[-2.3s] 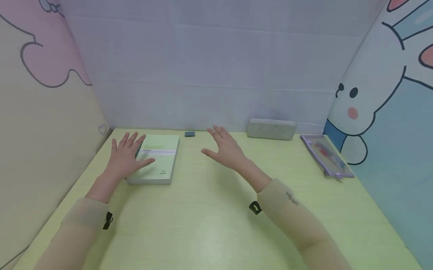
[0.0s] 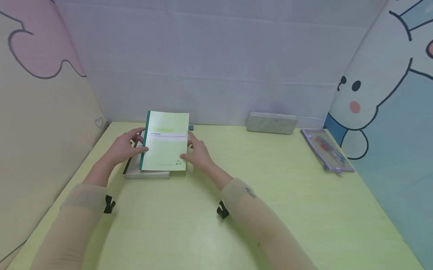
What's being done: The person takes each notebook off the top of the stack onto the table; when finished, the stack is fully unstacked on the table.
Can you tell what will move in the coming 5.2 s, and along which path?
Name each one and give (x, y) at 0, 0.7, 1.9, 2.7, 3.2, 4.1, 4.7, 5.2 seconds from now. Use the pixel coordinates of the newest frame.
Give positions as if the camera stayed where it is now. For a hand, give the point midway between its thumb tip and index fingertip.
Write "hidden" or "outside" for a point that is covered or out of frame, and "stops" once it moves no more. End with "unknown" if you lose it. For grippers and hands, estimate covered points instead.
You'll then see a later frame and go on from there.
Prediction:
light green notebook: (166, 140) (194, 143) (194, 155) stops
beige notebook with black spine: (135, 165) (135, 165) (135, 165) (135, 165) (149, 151) (155, 148) (166, 140) (186, 133)
left hand: (145, 138) (178, 147) (180, 157) (145, 147) (138, 149) (140, 149) (145, 138) (167, 132)
right hand: (183, 143) (209, 147) (210, 158) (184, 152) (168, 155) (168, 158) (182, 144) (203, 136)

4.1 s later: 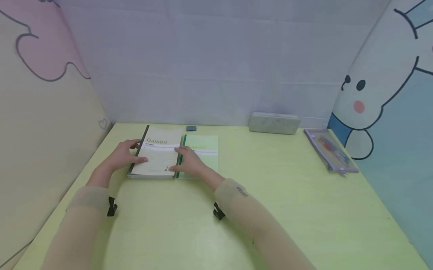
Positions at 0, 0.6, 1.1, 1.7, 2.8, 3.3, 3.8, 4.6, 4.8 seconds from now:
beige notebook with black spine: (158, 150) (169, 141) (189, 134) (223, 137) (241, 157) stops
left hand: (143, 150) (148, 139) (169, 133) (205, 136) (225, 158) (223, 156) (204, 148) (152, 147) (145, 149)
right hand: (171, 158) (184, 145) (206, 137) (238, 139) (254, 158) (253, 155) (238, 147) (193, 147) (182, 153)

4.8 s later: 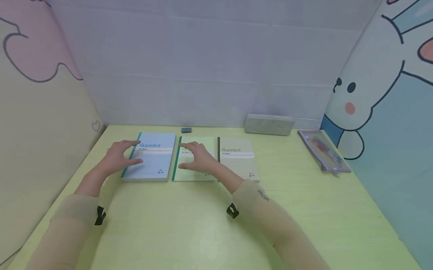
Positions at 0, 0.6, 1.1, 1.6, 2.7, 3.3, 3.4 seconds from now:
light blue notebook: (150, 154) (151, 154) (151, 155) (152, 153) (179, 136) (209, 127) (214, 127)
left hand: (140, 151) (134, 156) (136, 157) (136, 155) (159, 140) (188, 130) (195, 129)
right hand: (178, 155) (164, 164) (164, 166) (166, 164) (194, 141) (225, 134) (231, 134)

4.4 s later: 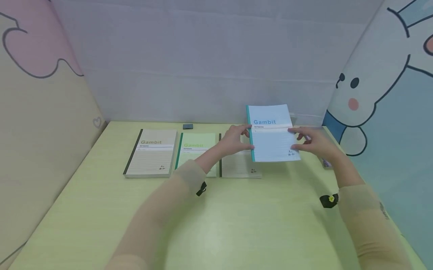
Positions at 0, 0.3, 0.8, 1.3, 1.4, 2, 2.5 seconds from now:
light blue notebook: (272, 132) (280, 140) (280, 151) (280, 156) stops
left hand: (252, 135) (261, 143) (263, 155) (264, 157) (264, 155) (256, 149) (228, 147)
right hand: (288, 139) (295, 146) (294, 156) (293, 160) (292, 159) (282, 139) (260, 127)

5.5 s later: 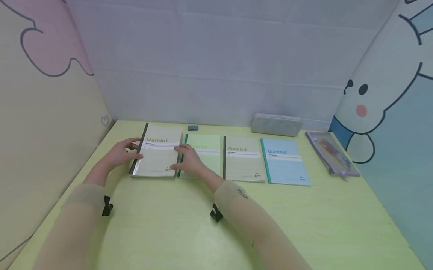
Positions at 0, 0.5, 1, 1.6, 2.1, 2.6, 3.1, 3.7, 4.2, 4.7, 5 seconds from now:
beige notebook with black spine: (157, 149) (154, 151) (148, 169) (137, 201) (133, 214) (135, 212) stops
beige notebook with black spine: hidden hidden (161, 143) (161, 143) (161, 143) (161, 143) (161, 143) (161, 143) (159, 154) (159, 153) (161, 150)
left hand: (141, 147) (137, 146) (133, 162) (123, 189) (121, 202) (125, 204) (131, 170) (140, 154) (142, 152) (143, 151) (143, 148)
right hand: (171, 156) (171, 154) (168, 170) (160, 202) (159, 213) (161, 210) (167, 181) (174, 160) stops

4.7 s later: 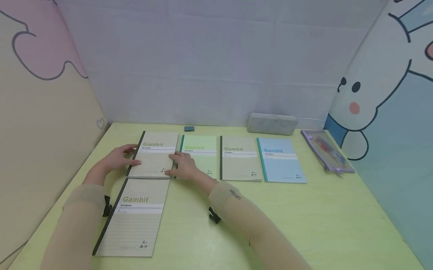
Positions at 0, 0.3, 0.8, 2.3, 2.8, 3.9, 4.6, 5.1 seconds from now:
beige notebook with black spine: (153, 153) (154, 151) (157, 144) (184, 174) (190, 205) (190, 215) stops
left hand: (138, 153) (138, 149) (140, 140) (167, 169) (177, 199) (173, 200) (148, 154) (140, 149)
right hand: (166, 163) (167, 162) (172, 152) (204, 175) (211, 206) (208, 202) (196, 165) (179, 157)

